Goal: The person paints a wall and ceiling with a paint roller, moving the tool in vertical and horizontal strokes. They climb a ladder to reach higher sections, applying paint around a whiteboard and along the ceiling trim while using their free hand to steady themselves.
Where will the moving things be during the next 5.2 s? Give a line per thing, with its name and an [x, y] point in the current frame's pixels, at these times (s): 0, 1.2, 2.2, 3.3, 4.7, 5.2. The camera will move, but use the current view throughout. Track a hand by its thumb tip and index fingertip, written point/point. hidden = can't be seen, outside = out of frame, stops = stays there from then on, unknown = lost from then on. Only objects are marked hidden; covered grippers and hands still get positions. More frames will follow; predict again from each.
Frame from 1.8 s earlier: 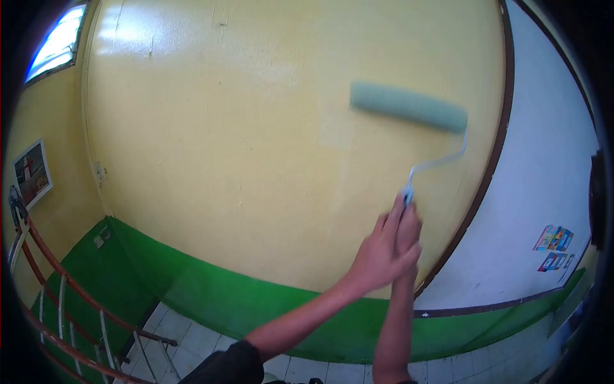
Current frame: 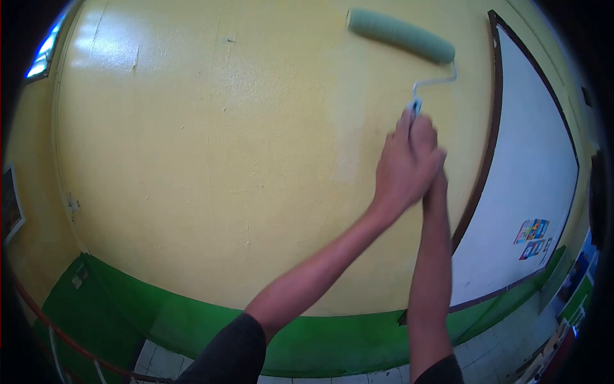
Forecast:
paint roller: [402, 34] [370, 33] [350, 136] [348, 194] [355, 222] [370, 228]
left hand: [440, 152]/[403, 114] [414, 158]/[373, 117] [366, 283]/[341, 232] [350, 319]/[334, 273] [361, 291]/[357, 285] [381, 283]/[379, 295]
right hand: [411, 145]/[412, 140] [374, 143]/[380, 135] [348, 241]/[349, 250] [341, 296]/[340, 300] [347, 300]/[344, 296] [375, 315]/[373, 301]

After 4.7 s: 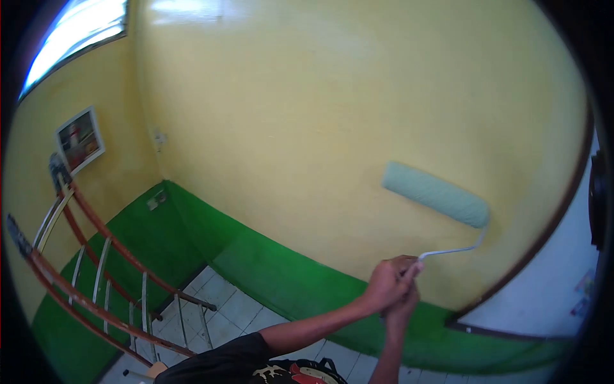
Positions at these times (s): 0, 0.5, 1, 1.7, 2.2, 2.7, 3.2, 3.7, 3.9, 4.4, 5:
paint roller: [436, 193] [450, 204] [486, 224] [497, 212] [500, 211] [496, 224] [461, 273] [469, 263] [488, 241] [550, 157] [541, 171]
left hand: [419, 269]/[418, 262] [442, 269]/[436, 282] [474, 283]/[464, 295] [487, 275]/[478, 289] [491, 276]/[482, 290] [485, 287]/[476, 298] [452, 319]/[444, 327] [459, 311]/[451, 319] [474, 297]/[467, 307] [508, 279]/[505, 257] [489, 303]/[490, 287]
right hand: [402, 275]/[402, 270] [422, 303]/[427, 287] [451, 310]/[460, 300] [467, 304]/[475, 294] [467, 303]/[475, 293] [464, 312]/[471, 302] [434, 339]/[440, 331] [440, 332]/[448, 323] [457, 320]/[464, 310] [524, 254]/[520, 255] [518, 269]/[510, 273]

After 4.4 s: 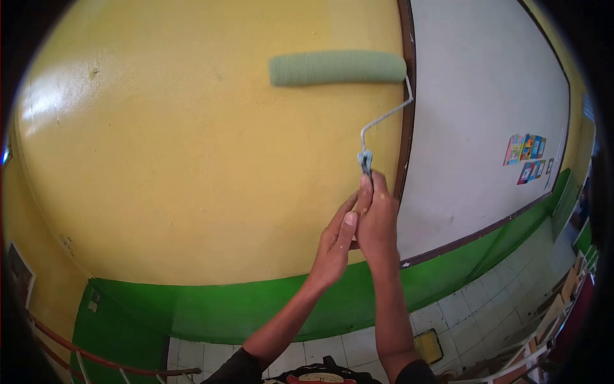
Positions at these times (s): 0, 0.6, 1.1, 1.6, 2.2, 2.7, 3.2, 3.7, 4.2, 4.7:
paint roller: [338, 67] [334, 89] outside outside outside hidden outside hidden outside [341, 137]
left hand: [355, 214]/[351, 193] [345, 250]/[355, 230] [337, 233]/[364, 216] [406, 243]/[414, 213] [429, 98]/[408, 83] outside [412, 219]/[381, 186] outside [443, 185]/[391, 145] [382, 334]/[375, 314]
right hand: [363, 179]/[365, 182] [360, 199]/[360, 206] [351, 20]/[355, 45] [363, 84]/[367, 102] outside outside [348, 75]/[358, 88] outside [359, 33]/[369, 56] [357, 239]/[363, 242]

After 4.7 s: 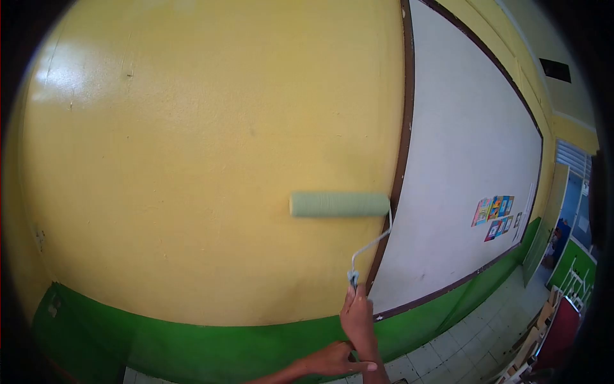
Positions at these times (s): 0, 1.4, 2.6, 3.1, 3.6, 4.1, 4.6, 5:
paint roller: [341, 204] [322, 304] outside outside [286, 135] [253, 1] outside [227, 55]
left hand: [374, 366]/[361, 354] [338, 373]/[326, 366] [375, 294]/[362, 211] [359, 207]/[315, 153] outside/[328, 333] [288, 265]/[287, 195] [154, 62]/[154, 65] [112, 95]/[112, 92]
right hand: [348, 289]/[352, 293] [327, 359]/[331, 363] [336, 28]/[340, 48] [314, 27]/[319, 45] [294, 237]/[302, 245] [270, 65]/[284, 81] outside/[266, 11] [244, 141]/[256, 155]

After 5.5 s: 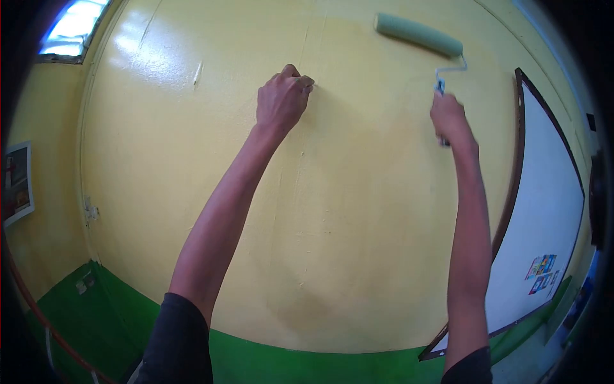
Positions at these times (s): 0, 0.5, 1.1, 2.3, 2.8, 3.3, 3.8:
paint roller: [420, 34] [403, 26] [387, 34] [345, 13] outside [319, 18] outside
left hand: [310, 87]/[309, 83] [303, 98]/[309, 86] [291, 105]/[309, 83] [291, 110]/[309, 82] [289, 113]/[307, 82] [289, 117]/[308, 84] [286, 118]/[309, 84]
right hand: [436, 94]/[437, 107] [413, 87]/[414, 98] [407, 99]/[411, 115] [363, 76]/[369, 89] outside/[347, 1] [336, 88]/[344, 100] [333, 30]/[333, 38]

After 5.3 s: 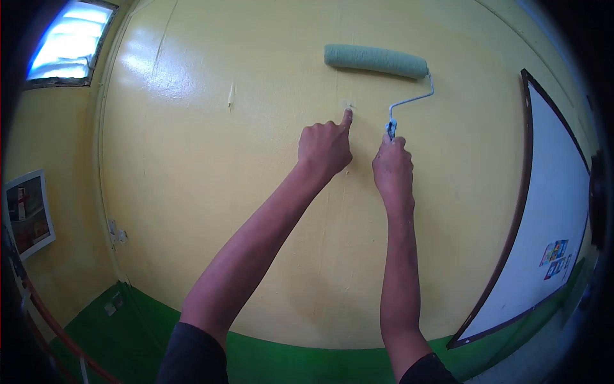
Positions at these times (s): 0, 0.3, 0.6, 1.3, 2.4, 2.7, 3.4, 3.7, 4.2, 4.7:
paint roller: [376, 60] [377, 83] [378, 73] [402, 97] [372, 139] [365, 227] [275, 343] [228, 374] outside [226, 383]
left hand: [335, 144]/[346, 111] [339, 198]/[333, 169] [316, 248]/[305, 225] [275, 299]/[265, 279] [379, 314]/[362, 288] [342, 339]/[329, 323] outside/[183, 383] outside outside outside
right hand: [387, 141]/[391, 154] [387, 168]/[391, 180] [393, 154]/[395, 167] [411, 180]/[414, 192] [369, 231]/[373, 237] [358, 308]/[362, 306] outside outside outside outside

